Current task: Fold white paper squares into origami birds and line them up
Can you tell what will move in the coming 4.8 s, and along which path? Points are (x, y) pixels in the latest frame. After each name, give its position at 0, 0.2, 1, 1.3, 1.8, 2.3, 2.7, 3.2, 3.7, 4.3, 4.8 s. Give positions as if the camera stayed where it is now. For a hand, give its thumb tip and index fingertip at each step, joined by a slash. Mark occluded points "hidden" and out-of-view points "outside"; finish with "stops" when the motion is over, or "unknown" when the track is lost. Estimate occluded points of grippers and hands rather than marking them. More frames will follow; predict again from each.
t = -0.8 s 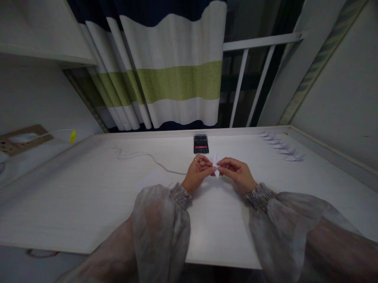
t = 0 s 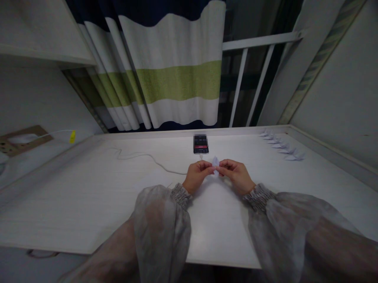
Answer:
left hand: (217, 168)/(213, 169) (217, 168)/(214, 170) (216, 167)/(213, 168) (216, 167)/(215, 166) (216, 166)/(217, 165) (215, 169)/(210, 164) (214, 168)/(208, 164) (216, 170)/(210, 161) (216, 170)/(211, 162) (214, 170)/(213, 168) (214, 170)/(213, 168)

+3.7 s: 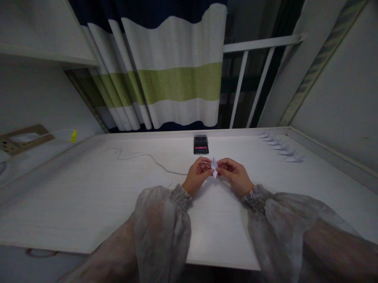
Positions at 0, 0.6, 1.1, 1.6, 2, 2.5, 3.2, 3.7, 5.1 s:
left hand: (216, 171)/(211, 163) (214, 171)/(213, 168) (214, 171)/(213, 169) (217, 171)/(207, 165) (215, 169)/(204, 161) (217, 169)/(205, 163) (218, 169)/(211, 172) (215, 166)/(212, 169) (220, 173)/(216, 175)

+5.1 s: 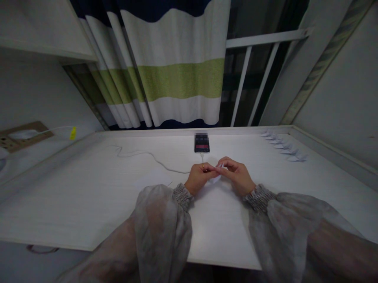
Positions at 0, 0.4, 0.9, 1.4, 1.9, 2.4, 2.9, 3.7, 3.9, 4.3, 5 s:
left hand: (221, 172)/(217, 174) (222, 174)/(217, 175) (223, 174)/(217, 176) (220, 171)/(217, 172) (217, 166)/(216, 167) (219, 170)/(217, 170) (220, 172)/(218, 171) (222, 173)/(219, 173) (221, 172)/(219, 171) (221, 169)/(220, 168) (219, 167)/(219, 169)
right hand: (217, 168)/(219, 170) (219, 167)/(219, 170) (219, 166)/(219, 168) (222, 161)/(218, 166) (218, 168)/(218, 165) (222, 164)/(220, 163) (221, 167)/(221, 166) (223, 171)/(219, 173) stops

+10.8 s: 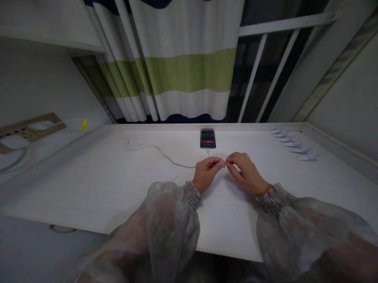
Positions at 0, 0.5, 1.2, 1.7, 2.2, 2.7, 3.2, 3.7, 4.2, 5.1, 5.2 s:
white origami bird: (221, 168) (221, 167) (221, 168) (220, 167) (222, 168) (223, 164) (222, 164) (225, 175) (225, 172) stops
left hand: (224, 163)/(225, 164) (224, 164)/(225, 164) (226, 166)/(223, 165) (226, 165)/(222, 165) (226, 166)/(223, 166) (225, 164)/(220, 161) (225, 163)/(222, 169) (226, 173)/(220, 179) (225, 169)/(221, 175) (222, 165)/(217, 173) (221, 165)/(217, 174)
right hand: (227, 164)/(227, 168) (225, 163)/(226, 163) (227, 160)/(228, 164) (229, 158)/(227, 159) (227, 160)/(228, 164) (227, 160)/(229, 164) (232, 157)/(228, 158) (225, 169)/(229, 177) (226, 167)/(230, 175) (229, 164)/(234, 174) (229, 165)/(234, 175)

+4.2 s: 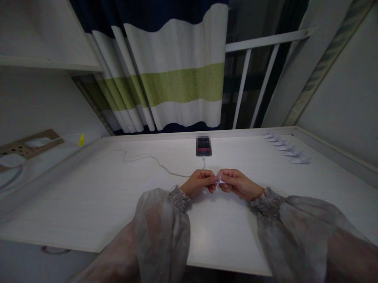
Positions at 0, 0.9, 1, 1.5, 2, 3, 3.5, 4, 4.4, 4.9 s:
left hand: (219, 178)/(215, 184) (215, 175)/(212, 182) (214, 174)/(211, 183) (207, 168)/(206, 184) (205, 164)/(206, 182) (208, 166)/(213, 169) (217, 175)/(216, 174) (218, 176)/(216, 175) (217, 175)/(214, 173) (216, 173)/(213, 172)
right hand: (219, 176)/(224, 183) (222, 173)/(227, 183) (222, 174)/(228, 183) (222, 173)/(227, 183) (224, 172)/(229, 181) (224, 173)/(228, 182) (218, 173)/(222, 183) (220, 173)/(222, 181) (221, 172)/(226, 181) (223, 169)/(228, 180)

